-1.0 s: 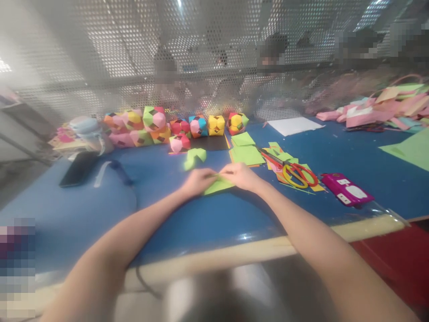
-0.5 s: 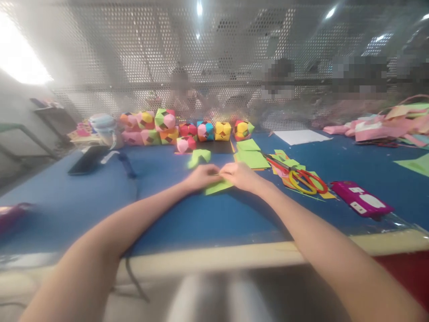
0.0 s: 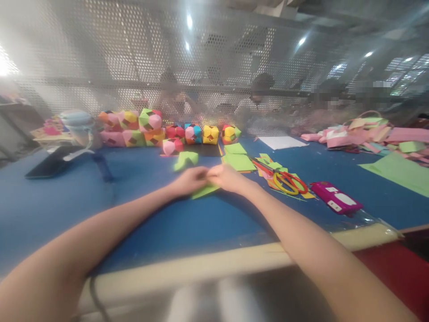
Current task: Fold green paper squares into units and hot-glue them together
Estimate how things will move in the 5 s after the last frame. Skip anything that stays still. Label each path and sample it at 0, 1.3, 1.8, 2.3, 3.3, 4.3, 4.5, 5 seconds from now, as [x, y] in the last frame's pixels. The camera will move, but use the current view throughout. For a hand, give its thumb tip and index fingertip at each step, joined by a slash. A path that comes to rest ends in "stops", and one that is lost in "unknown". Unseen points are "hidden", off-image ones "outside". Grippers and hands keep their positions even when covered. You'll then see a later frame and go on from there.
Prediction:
green paper square: [205, 189] [207, 182] stops
left hand: [209, 182]/[212, 178] [204, 177]/[202, 177] stops
right hand: [209, 179]/[208, 185] [208, 175]/[214, 170] [209, 174]/[211, 174] [214, 178]/[211, 176] [211, 173]/[209, 171] [211, 172]/[213, 173] [212, 173]/[214, 173] [213, 176]/[209, 178]

